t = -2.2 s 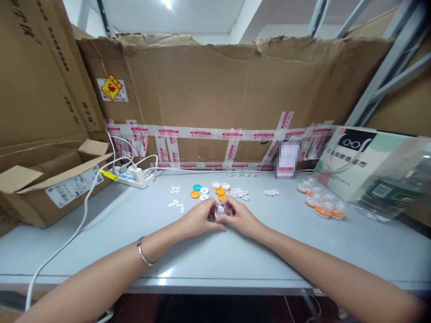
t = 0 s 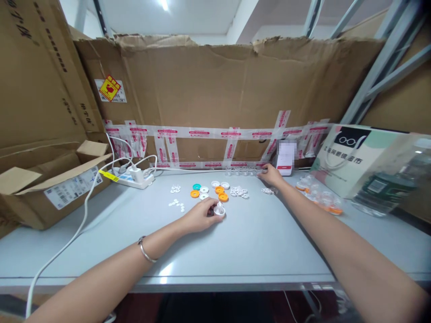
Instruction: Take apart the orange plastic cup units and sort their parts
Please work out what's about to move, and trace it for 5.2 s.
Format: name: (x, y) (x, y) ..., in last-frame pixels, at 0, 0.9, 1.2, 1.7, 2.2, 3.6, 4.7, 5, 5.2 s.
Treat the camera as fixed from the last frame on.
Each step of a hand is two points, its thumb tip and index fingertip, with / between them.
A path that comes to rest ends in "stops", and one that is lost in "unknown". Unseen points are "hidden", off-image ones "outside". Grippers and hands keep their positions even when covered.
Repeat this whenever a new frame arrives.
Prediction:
white perforated basket holder: (220, 205) (220, 207) (230, 187) (223, 175) (225, 183) (222, 194) stops
left hand: (223, 217)/(223, 210) (225, 217)/(217, 210) (225, 218)/(217, 208) (221, 203)/(219, 186) (222, 189)/(226, 182) (219, 195)/(226, 191) (220, 194)/(218, 189) (221, 196)/(219, 192) (220, 197)/(220, 192)
right hand: (259, 176)/(262, 169) (220, 209)/(218, 209) (225, 192)/(223, 192) (222, 181)/(224, 176) (228, 188)/(226, 182) (226, 190)/(221, 194) (221, 192)/(220, 196) (222, 196)/(226, 198) (223, 197)/(226, 198)

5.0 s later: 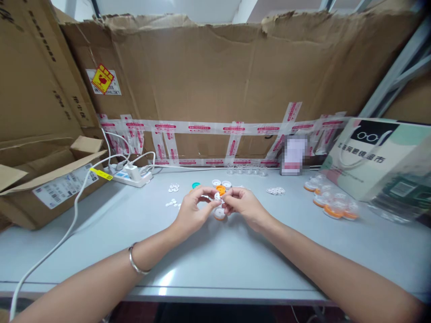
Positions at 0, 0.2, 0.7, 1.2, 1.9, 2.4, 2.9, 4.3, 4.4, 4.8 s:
white perforated basket holder: (218, 196) (218, 198) (211, 191) (215, 192) (218, 196) (218, 200) (219, 202) (218, 198) (218, 197) (206, 186)
small white perforated flap: (222, 200) (223, 200) (248, 187) hidden hidden hidden hidden hidden hidden hidden
small white perforated flap: hidden hidden hidden (215, 192) (218, 196) (219, 201) (220, 202) (222, 199) (223, 196) (243, 183)
left hand: (220, 200)/(218, 195) (219, 202)/(219, 196) (214, 191)/(216, 188) (215, 194)/(213, 190) (214, 199)/(222, 191) (214, 202)/(222, 197) (212, 202)/(223, 199) (219, 203)/(221, 196) (220, 201)/(220, 195) (210, 190)/(210, 186)
right hand: (222, 199)/(225, 202) (223, 201)/(226, 202) (248, 185)/(249, 186) (228, 188)/(226, 189) (220, 194)/(217, 198) (222, 201)/(211, 198) (220, 200)/(211, 196) (220, 201)/(224, 199) (221, 200)/(225, 197) (244, 183)/(245, 184)

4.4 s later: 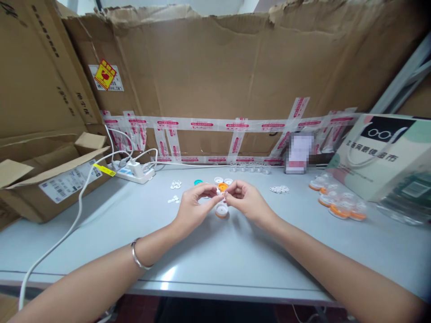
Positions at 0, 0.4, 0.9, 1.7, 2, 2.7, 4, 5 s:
white perforated basket holder: (221, 195) (209, 183) (211, 184) (274, 183) (276, 189) (272, 194) stops
small white perforated flap: (226, 194) (246, 181) (243, 185) hidden hidden hidden hidden hidden
white round inner cap: (222, 208) (222, 208) (222, 208) (222, 208) (222, 208) (222, 209) (230, 199) (229, 197)
left hand: (222, 198)/(222, 193) (213, 187)/(212, 183) (211, 183)/(217, 180) (221, 198)/(220, 194) (218, 200)/(219, 197) (226, 220)/(221, 210) (219, 222)/(222, 214) (219, 220)/(216, 219)
right hand: (223, 197)/(228, 194) (247, 180)/(249, 181) (243, 183)/(242, 186) (269, 177)/(272, 179) (275, 186)/(280, 189) (220, 222)/(223, 209) (230, 206)/(233, 197) (218, 226)/(224, 220)

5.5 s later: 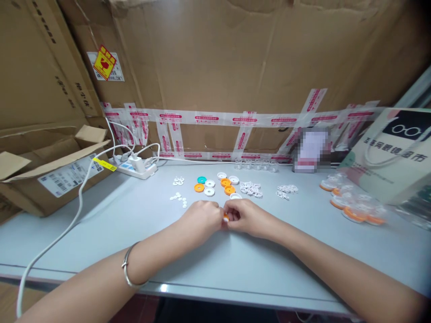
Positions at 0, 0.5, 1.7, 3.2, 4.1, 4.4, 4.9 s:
small white gear: (201, 206) (181, 196) hidden hidden hidden hidden hidden
small white gear: (226, 219) (228, 218) (224, 217) (186, 191) hidden hidden hidden
left hand: (220, 219)/(216, 225) (175, 195)/(174, 197) (228, 225)/(224, 215) (188, 192)/(186, 193) (228, 218)/(227, 219) (226, 216)/(221, 219) (226, 218)/(226, 220)
right hand: (222, 226)/(227, 222) (225, 225)/(226, 218) (227, 216)/(225, 220) (232, 188)/(231, 192) (230, 228)/(231, 220) stops

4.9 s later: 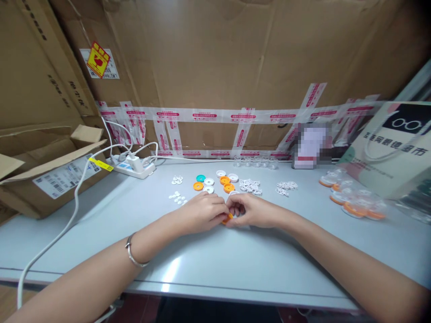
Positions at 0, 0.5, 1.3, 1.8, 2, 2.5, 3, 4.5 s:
orange round cap: (228, 217) (228, 218) (244, 208) (239, 205) (239, 206) (237, 207) (232, 185) hidden
white center gear: hidden hidden (224, 218) (226, 210) (208, 184) (172, 183) (171, 182) hidden
left hand: (226, 216)/(225, 218) (227, 214)/(228, 214) (224, 217)/(227, 219) (225, 208)/(225, 210) (207, 184)/(206, 185) (169, 184)/(169, 183) (168, 183)/(168, 183) (201, 198)/(201, 171)
right hand: (230, 226)/(228, 216) (230, 224)/(229, 218) (247, 213)/(253, 214) (241, 211)/(241, 205) (242, 211)/(240, 203) (245, 212)/(245, 216) (239, 189)/(238, 192) (230, 185)/(227, 188)

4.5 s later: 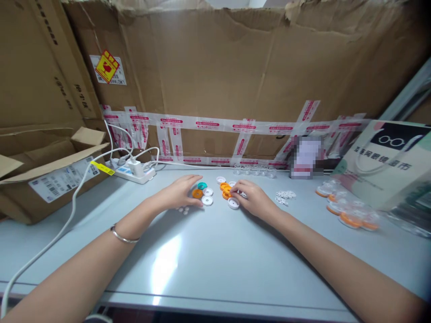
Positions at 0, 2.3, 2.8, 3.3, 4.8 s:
white round inner cap: (233, 203) (223, 192) stops
clear plastic cup: (352, 214) (353, 215) (262, 217) (235, 218) (267, 173)
orange round cap: (349, 222) (347, 222) (259, 227) (229, 224) (233, 227)
white perforated basket holder: hidden (352, 216) (262, 219) (233, 219) (233, 218)
left hand: (204, 206)/(204, 178) (211, 199)/(216, 182) (228, 226)/(231, 203) (239, 235)/(230, 224) (233, 232)/(238, 227)
right hand: (233, 193)/(230, 196) (349, 226)/(360, 219) (262, 224)/(259, 212) (232, 226)/(233, 220) (261, 173)/(266, 170)

